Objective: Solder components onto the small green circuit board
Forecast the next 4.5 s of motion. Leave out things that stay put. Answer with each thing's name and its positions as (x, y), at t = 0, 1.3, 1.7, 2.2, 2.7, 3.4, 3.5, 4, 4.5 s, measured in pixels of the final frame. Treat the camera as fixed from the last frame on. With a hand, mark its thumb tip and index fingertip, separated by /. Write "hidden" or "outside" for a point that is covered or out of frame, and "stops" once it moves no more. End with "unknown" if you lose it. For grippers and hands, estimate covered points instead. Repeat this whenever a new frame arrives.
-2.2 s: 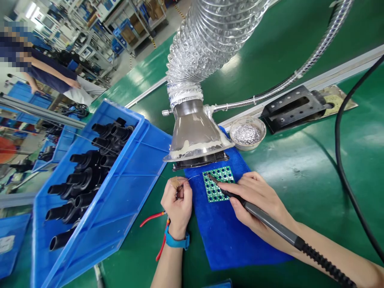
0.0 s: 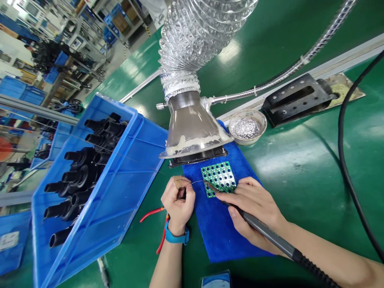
soldering iron: (255, 222) (254, 221) (267, 226) (324, 202) (271, 230) (254, 223) (254, 223) (255, 225) (248, 217)
right hand: (230, 205)/(217, 197) (231, 205)/(218, 198) (239, 206)/(226, 198) (290, 172)/(289, 149) (247, 213)/(230, 209) (230, 205)/(218, 203) (230, 205)/(218, 203) (232, 204)/(218, 201) (228, 200)/(213, 197)

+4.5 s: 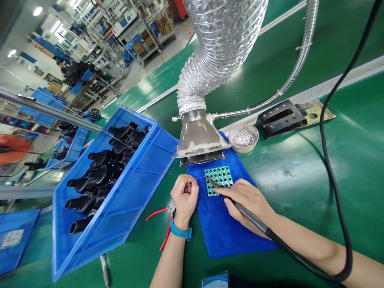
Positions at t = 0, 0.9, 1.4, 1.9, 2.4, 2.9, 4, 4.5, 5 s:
soldering iron: (242, 209) (241, 202) (244, 200) (270, 201) (277, 202) (254, 207) (263, 195) (257, 204) (256, 209)
left hand: (194, 179)/(196, 186) (195, 179)/(196, 187) (194, 179)/(195, 187) (193, 179)/(195, 186) (192, 179)/(194, 184) (194, 180)/(196, 185) (197, 179)/(199, 183) (203, 181)/(203, 185) (205, 181)/(203, 185)
right hand: (226, 195)/(214, 192) (224, 192)/(213, 189) (225, 190)/(214, 188) (248, 184)/(233, 179) (254, 182)/(243, 168) (242, 199)/(229, 187) (249, 186)/(240, 169) (243, 193)/(238, 173) (242, 198)/(236, 177)

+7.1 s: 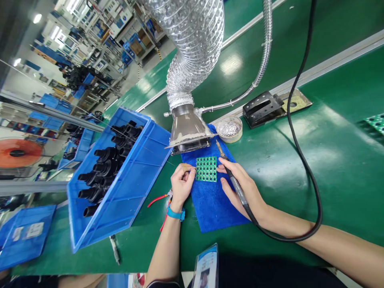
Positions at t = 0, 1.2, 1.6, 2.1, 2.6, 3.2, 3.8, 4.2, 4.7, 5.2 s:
soldering iron: (235, 183) (239, 199) (238, 199) (239, 199) (240, 199) (240, 199) (242, 199) (261, 179) (246, 164) (240, 169)
thin solder wire: (195, 168) (195, 169) (202, 171) (204, 171) (207, 171) (203, 169) (203, 169) (195, 167) hidden hidden
left hand: (195, 169)/(196, 172) (193, 170)/(194, 174) (201, 174)/(203, 173) (202, 175)/(205, 173) (205, 175)/(207, 172) (201, 174)/(203, 170) (201, 174)/(203, 171) (193, 170)/(195, 169) (208, 179)/(197, 159) (208, 181)/(196, 159)
right hand: (224, 177)/(218, 159) (224, 190)/(214, 185) (224, 190)/(214, 185) (224, 190)/(215, 184) (225, 190)/(216, 185) (225, 190)/(215, 184) (226, 190)/(216, 185) (244, 167)/(233, 160) (233, 152)/(227, 143) (230, 161)/(225, 149)

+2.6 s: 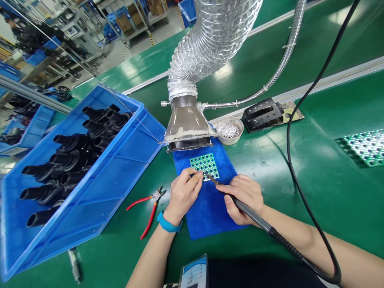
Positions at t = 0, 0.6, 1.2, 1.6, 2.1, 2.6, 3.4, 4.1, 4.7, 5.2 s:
soldering iron: (243, 206) (244, 206) (246, 206) (271, 186) (247, 168) (241, 173) (247, 182) stops
small green circuit board: (205, 167) (205, 167) (205, 167) (205, 167) (205, 167) (205, 172) (216, 183) stops
thin solder wire: (203, 173) (200, 171) (200, 171) (190, 168) hidden hidden hidden hidden hidden hidden
left hand: (201, 177)/(203, 174) (197, 176)/(200, 172) (197, 176)/(200, 172) (189, 171)/(191, 170) (204, 182)/(195, 159) (203, 183)/(193, 158) (212, 197)/(206, 164) (213, 197)/(208, 166) stops
right hand: (226, 195)/(217, 190) (226, 195)/(217, 189) (227, 195)/(218, 190) (251, 173)/(242, 164) (236, 155)/(230, 144) (232, 164)/(227, 151) (236, 175)/(231, 164) stops

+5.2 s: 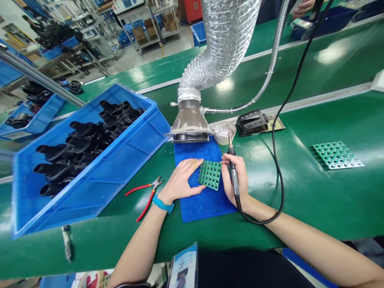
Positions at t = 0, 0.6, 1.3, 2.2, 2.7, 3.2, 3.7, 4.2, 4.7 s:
soldering iron: (233, 170) (233, 171) (233, 171) (237, 165) (232, 189) (224, 190) (223, 191) (226, 193) (235, 172)
right hand: (225, 166)/(223, 156) (224, 166)/(222, 156) (223, 167)/(222, 157) (226, 163)/(227, 151) (219, 183)/(210, 180) (211, 182)/(204, 180) (211, 183)/(203, 181) (213, 184)/(206, 182) (227, 167)/(223, 154)

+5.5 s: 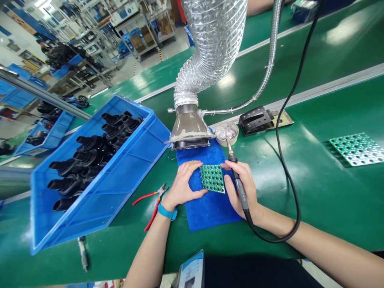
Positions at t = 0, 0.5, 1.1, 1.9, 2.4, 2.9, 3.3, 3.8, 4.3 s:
soldering iron: (237, 178) (238, 179) (238, 178) (250, 174) (250, 176) (246, 166) (244, 158) (239, 165) (237, 167)
right hand: (228, 176)/(225, 162) (228, 175)/(224, 161) (229, 174)/(224, 162) (237, 167)/(227, 170) (236, 169)/(226, 172) unknown

